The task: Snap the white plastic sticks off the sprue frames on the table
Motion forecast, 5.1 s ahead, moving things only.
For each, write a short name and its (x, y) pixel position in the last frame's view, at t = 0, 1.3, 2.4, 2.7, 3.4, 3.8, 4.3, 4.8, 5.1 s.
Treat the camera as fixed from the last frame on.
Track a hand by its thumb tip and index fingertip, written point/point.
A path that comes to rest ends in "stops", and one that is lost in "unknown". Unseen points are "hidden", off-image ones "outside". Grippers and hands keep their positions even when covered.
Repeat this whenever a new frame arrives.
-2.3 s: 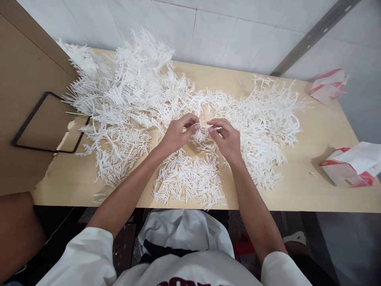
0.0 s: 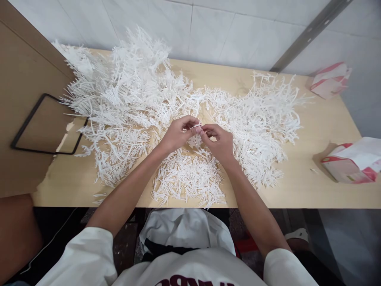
white plastic sprue with sticks: (196, 132) (181, 126) (195, 128) (196, 131) (195, 130) (196, 133) (197, 128) (198, 134) (195, 125)
left hand: (203, 129)/(199, 125) (183, 115)/(183, 118) (203, 130)/(199, 127) (202, 132)/(202, 130) (200, 130)/(200, 129) (196, 130)/(199, 131) (203, 128)/(199, 129) (201, 135)/(199, 130) (201, 129)/(197, 120)
right hand: (200, 132)/(200, 130) (210, 128)/(202, 131) (207, 128)/(208, 128) (202, 131)/(202, 132) (221, 121)/(218, 118) (201, 134)/(198, 135) (221, 119)/(219, 120) (215, 124)/(211, 125) (210, 124)/(208, 117)

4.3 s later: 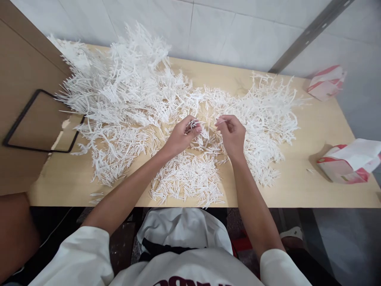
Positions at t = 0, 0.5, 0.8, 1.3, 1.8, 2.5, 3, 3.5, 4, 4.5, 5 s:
white plastic sprue with sticks: (196, 127) (197, 133) (194, 124) (196, 128) (192, 129) (197, 132) (195, 130) (191, 128) (194, 127) (190, 123) (188, 122)
left hand: (202, 128)/(198, 128) (200, 135)/(198, 130) (200, 128)/(196, 120) (205, 134)/(200, 129) (200, 130)/(194, 131) (197, 133)/(198, 131) (200, 131)/(199, 136) (202, 130)/(199, 131) (201, 129)/(201, 127) (201, 130)/(195, 124) (202, 128)/(194, 120)
right hand: (220, 119)/(218, 119) (214, 124)/(210, 125) (209, 124)/(208, 116) (206, 127)/(204, 127) (208, 128)/(204, 123) (201, 132)/(199, 129) (202, 137)/(202, 137) (214, 122)/(211, 120) (205, 128)/(204, 128) (202, 128)/(204, 128) (205, 124)/(203, 124)

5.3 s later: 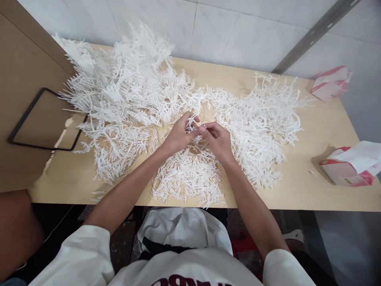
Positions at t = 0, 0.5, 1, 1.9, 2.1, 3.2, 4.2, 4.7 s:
white plastic sprue with sticks: (192, 124) (187, 118) (194, 124) (191, 123) (177, 114) (194, 128) (193, 128) (171, 108)
left hand: (206, 130)/(198, 122) (195, 120)/(193, 115) (202, 129)/(199, 124) (188, 124)/(192, 122) (185, 114)/(183, 114) (198, 129)/(196, 132) (201, 130)/(199, 129) (183, 107)/(181, 114)
right hand: (200, 129)/(200, 129) (210, 124)/(207, 117) (205, 127)/(202, 123) (201, 136)/(204, 133) (202, 133)/(200, 126) (201, 130)/(205, 139) (202, 128)/(203, 139) (198, 141)/(203, 151)

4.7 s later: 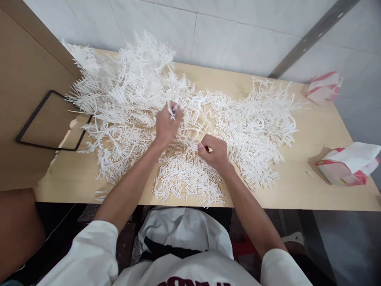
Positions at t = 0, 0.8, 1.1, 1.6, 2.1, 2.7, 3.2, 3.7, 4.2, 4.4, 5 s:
white plastic sprue with sticks: (173, 110) (190, 123) (190, 126) (181, 117) (188, 123) (190, 126) (189, 126) (183, 120) (190, 124) (178, 117) (201, 128)
left hand: (185, 110)/(183, 117) (202, 127)/(196, 131) (199, 128)/(194, 131) (192, 116)/(188, 121) (200, 126)/(194, 131) (202, 129)/(195, 134) (202, 127)/(196, 132) (195, 117)/(190, 122) (206, 125)/(200, 130) (189, 113)/(185, 119) (208, 137)/(206, 126)
right hand: (199, 142)/(204, 152) (198, 135)/(198, 135) (198, 135)/(199, 136) (201, 133)/(198, 125) (198, 132)/(196, 136) (198, 134)/(200, 141) (199, 134)/(200, 141) (191, 143)/(189, 146) (197, 134)/(198, 137) (192, 145)/(194, 154) (205, 128)/(207, 121)

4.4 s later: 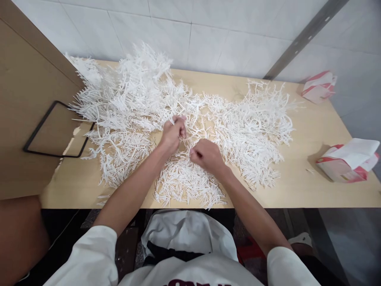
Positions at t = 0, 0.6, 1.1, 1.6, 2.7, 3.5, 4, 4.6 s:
white plastic sprue with sticks: (177, 121) (199, 131) (236, 128) hidden hidden hidden hidden hidden
branched white plastic sprue: hidden hidden hidden hidden hidden (194, 126) (192, 141) (191, 119)
left hand: (187, 116)/(184, 122) (207, 139)/(204, 129) (199, 136)/(196, 135) (195, 123)/(194, 123) (193, 127)/(196, 124) (194, 119)/(191, 127) (209, 139)/(204, 141) (175, 122)/(173, 115)
right hand: (191, 147)/(193, 156) (203, 131)/(205, 124) (243, 122)/(240, 114) (242, 125)/(234, 120) (276, 118)/(250, 130) (240, 120)/(233, 106) (209, 134)/(210, 125) (249, 122)/(261, 112)

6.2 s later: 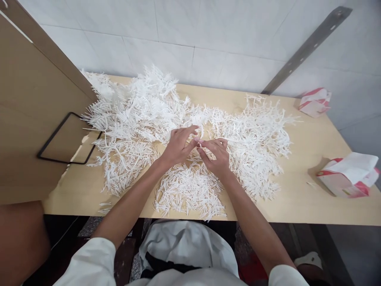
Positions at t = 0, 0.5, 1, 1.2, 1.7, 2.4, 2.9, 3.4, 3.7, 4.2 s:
thin white plastic sprue: (200, 137) (221, 148) hidden hidden hidden hidden hidden hidden hidden hidden
curved bare white sprue: hidden hidden hidden hidden (259, 143) (246, 164) hidden hidden hidden hidden
small white sprue with sticks: hidden hidden hidden hidden hidden (195, 139) (189, 139) (199, 143) (200, 146) (203, 147)
left hand: (198, 139)/(201, 130) (193, 139)/(192, 125) (166, 133)/(173, 121) (159, 129)/(162, 110) (179, 132)/(181, 133) (205, 142)/(204, 134) (202, 141)/(194, 130) (206, 145)/(204, 144) (203, 146)/(201, 146) (197, 148)/(199, 146)
right hand: (200, 150)/(197, 142) (225, 140)/(227, 156) (247, 130)/(245, 134) (209, 143)/(214, 126) (255, 135)/(253, 130) (257, 130)/(251, 120) (236, 135)/(233, 128) (207, 143)/(205, 138) (206, 143)/(204, 143) (206, 145)/(201, 141)

